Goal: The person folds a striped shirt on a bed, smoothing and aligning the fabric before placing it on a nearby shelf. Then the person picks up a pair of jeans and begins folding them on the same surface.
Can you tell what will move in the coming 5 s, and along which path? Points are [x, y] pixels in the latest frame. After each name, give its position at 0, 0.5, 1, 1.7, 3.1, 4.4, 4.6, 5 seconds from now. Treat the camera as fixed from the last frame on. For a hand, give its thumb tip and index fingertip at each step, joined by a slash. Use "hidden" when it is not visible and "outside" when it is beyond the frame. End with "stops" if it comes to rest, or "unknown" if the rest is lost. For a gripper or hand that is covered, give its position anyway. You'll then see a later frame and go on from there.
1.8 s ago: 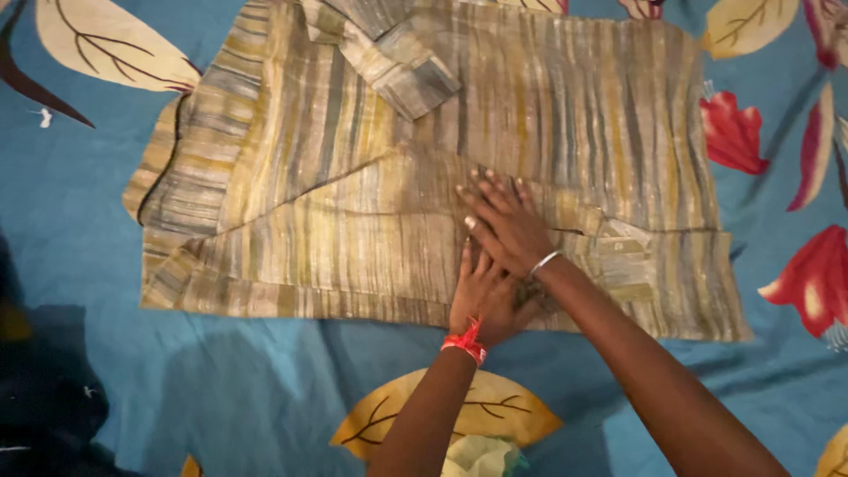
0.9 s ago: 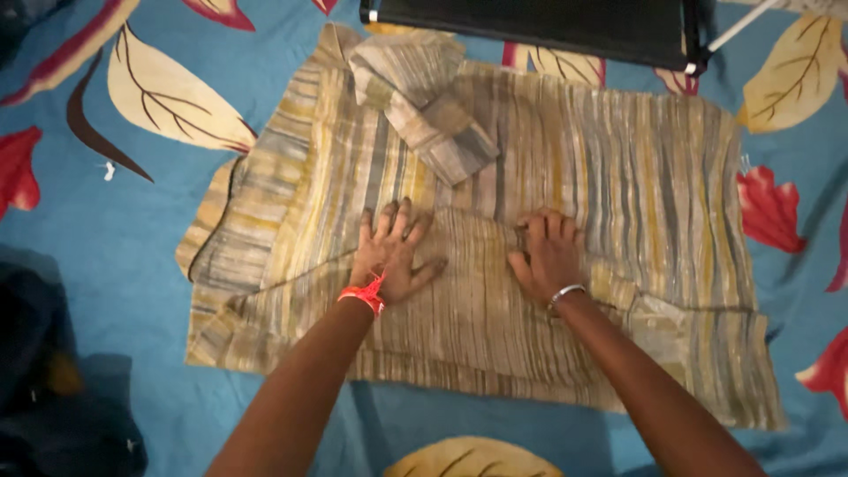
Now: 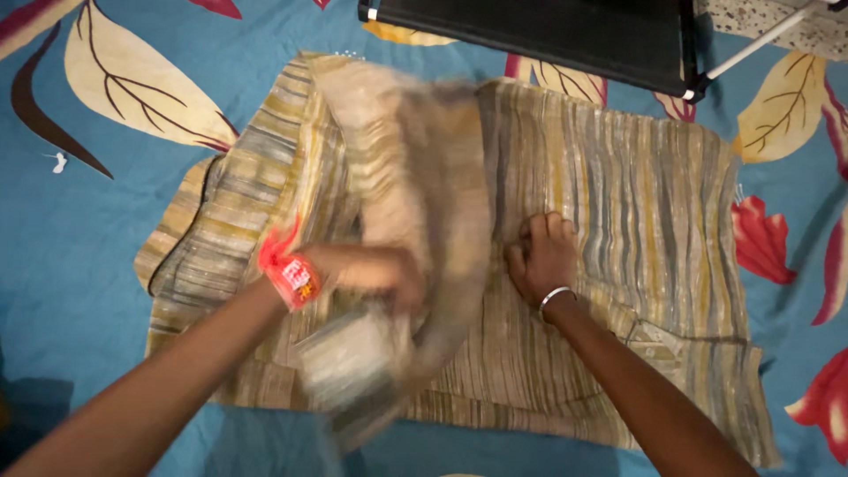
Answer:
striped beige shirt: [450, 252] [444, 259] [444, 276] [451, 277] [427, 266] [436, 289] [438, 282] [444, 239]
left hand: [408, 304]/[399, 310] [471, 238]/[459, 192] [362, 279]/[354, 261] [506, 272]/[485, 251] [485, 248]/[466, 207] [384, 209]/[400, 205] [398, 151]/[404, 149] [448, 63]/[452, 81]
right hand: [517, 246]/[525, 233] [518, 242]/[528, 234] [512, 246]/[526, 231] [529, 246]/[540, 233] [814, 292]/[815, 294] [719, 448]/[687, 387] [760, 327]/[747, 317] [773, 158]/[767, 154]

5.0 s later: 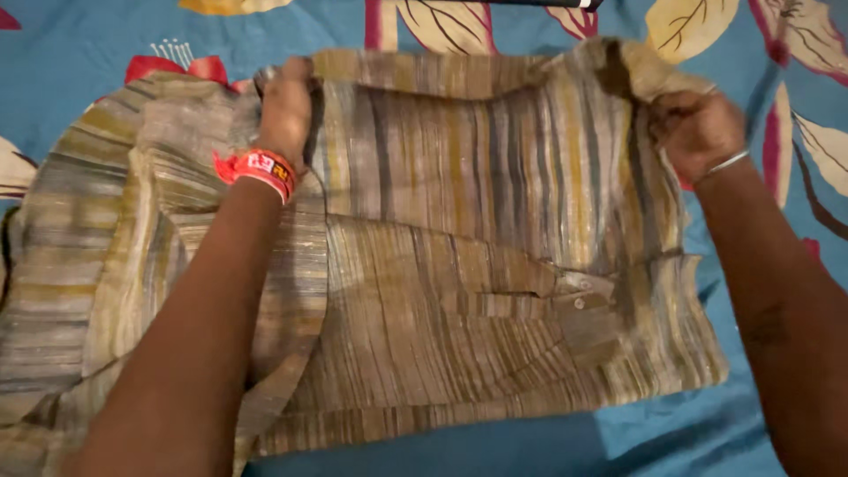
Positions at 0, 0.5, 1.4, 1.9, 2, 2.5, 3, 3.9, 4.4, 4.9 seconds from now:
striped beige shirt: [358, 252] [357, 259] [364, 297] [367, 303] [367, 304] [364, 305] [360, 298] [360, 301] [358, 299] [352, 304]
left hand: [298, 58]/[317, 78] [305, 133]/[318, 148] [569, 360]/[561, 307] [573, 361]/[564, 306] [571, 361]/[565, 307] [572, 363]/[565, 308] [570, 362]/[561, 303] [568, 362]/[557, 305] [568, 353]/[558, 297] [577, 360]/[556, 292]
right hand: [679, 101]/[672, 98] [703, 146]/[705, 150] [695, 296]/[710, 280] [689, 257]/[714, 237] [683, 259]/[711, 235] [666, 265]/[690, 251] [693, 230]/[706, 236] [637, 241]/[682, 210] [641, 219]/[647, 188] [726, 188]/[730, 174]

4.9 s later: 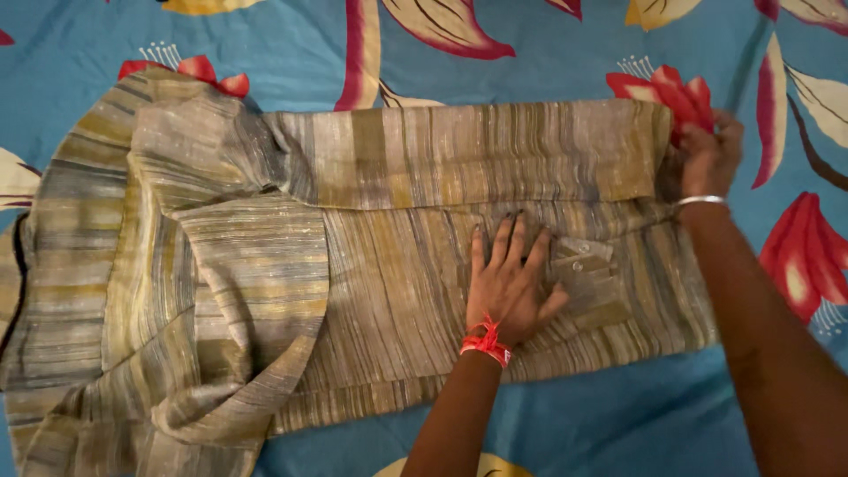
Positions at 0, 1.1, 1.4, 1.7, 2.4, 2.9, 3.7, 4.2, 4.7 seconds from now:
striped beige shirt: [352, 265] [339, 271] [338, 272] [339, 271] [340, 270] [336, 271] [336, 275] [325, 277] [315, 277]
left hand: [563, 289]/[541, 230] [565, 272]/[547, 222] [565, 270]/[547, 221] [567, 271]/[551, 223] [565, 269]/[550, 220] [566, 273]/[549, 224] [419, 217]/[415, 207] [472, 235]/[472, 189] [454, 245]/[456, 202]
right hand: [694, 125]/[697, 112] [570, 183]/[580, 139] [695, 180]/[698, 172] [656, 243]/[666, 233] [668, 289]/[663, 285] [724, 290]/[725, 280] [684, 211]/[679, 208] [505, 209]/[504, 163] [566, 155]/[606, 120]

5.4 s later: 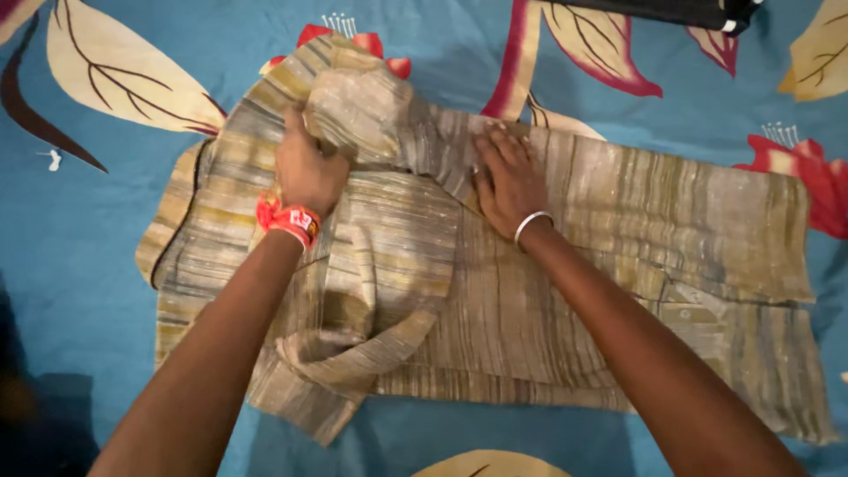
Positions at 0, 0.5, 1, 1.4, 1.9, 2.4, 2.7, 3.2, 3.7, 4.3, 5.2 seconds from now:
striped beige shirt: [464, 258] [461, 263] [461, 260] [461, 261] [454, 260] [459, 260] [455, 256] [454, 259] [444, 258] [470, 257] [470, 274]
left hand: [349, 152]/[304, 109] [300, 231]/[298, 244] [269, 85]/[275, 98] [262, 104]/[234, 81] [445, 191]/[450, 162] [332, 143]/[294, 86] [409, 144]/[389, 96] [463, 201]/[462, 153] [458, 198]/[458, 145] [367, 185]/[365, 180] [304, 321]/[305, 273]
right hand: [481, 176]/[481, 138] [476, 174]/[476, 137] [472, 173]/[474, 133] [472, 173]/[474, 135] [471, 171]/[472, 133] [473, 171]/[475, 133] [471, 171]/[474, 132] [518, 197]/[527, 148] [717, 210]/[758, 183] [433, 309]/[442, 240] [486, 279]/[494, 249]

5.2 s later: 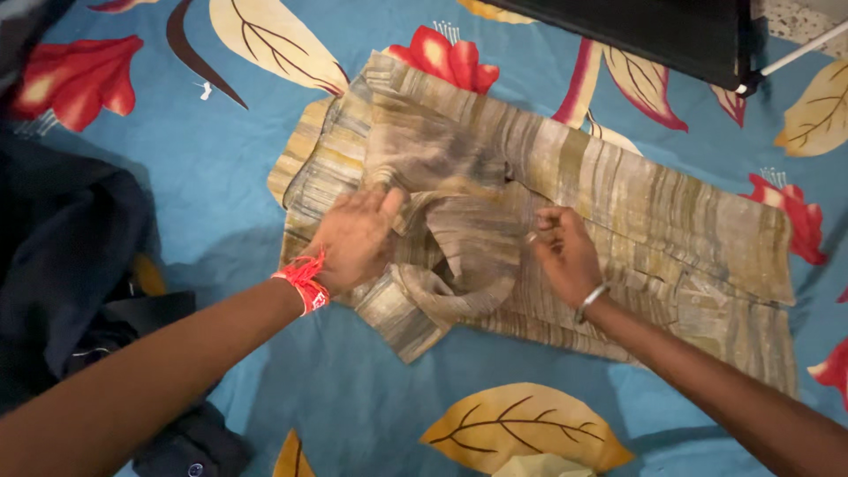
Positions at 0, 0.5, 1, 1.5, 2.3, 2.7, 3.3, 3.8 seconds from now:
left hand: [381, 247]/[392, 206] [356, 248]/[378, 218] [461, 245]/[484, 183] [392, 248]/[412, 223] [422, 146]/[418, 110] [390, 163]/[393, 126] [389, 123]/[398, 99] [378, 97]/[383, 81]
right hand: [532, 239]/[540, 218] [461, 305]/[449, 290] [612, 242]/[605, 260] [532, 267]/[522, 286] [603, 227]/[607, 210] [568, 230]/[580, 207] [587, 237]/[602, 206] [522, 259]/[522, 255]

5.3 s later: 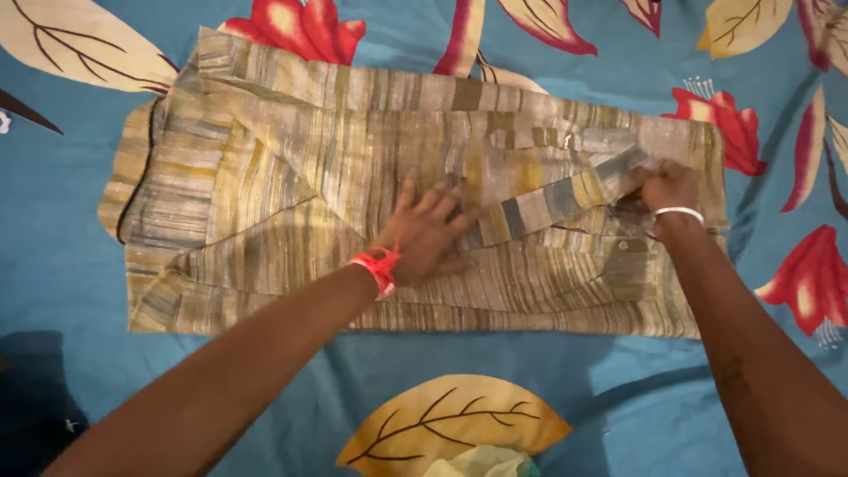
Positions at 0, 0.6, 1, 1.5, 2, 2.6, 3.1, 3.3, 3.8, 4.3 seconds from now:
left hand: [468, 267]/[476, 207] [444, 221]/[473, 193] [481, 257]/[482, 207] [450, 173]/[430, 121] [328, 118]/[301, 82] [357, 124]/[339, 79] [383, 145]/[366, 99] [444, 211]/[439, 154] [272, 149]/[236, 104] [458, 247]/[458, 197]
right hand: [634, 168]/[640, 173] [662, 200]/[664, 211] [616, 193]/[639, 161] [515, 186]/[529, 143] [518, 185]/[530, 145] [517, 185]/[529, 145] [518, 185]/[528, 145] [523, 185]/[530, 144] [531, 186]/[539, 145] [474, 231]/[484, 186]

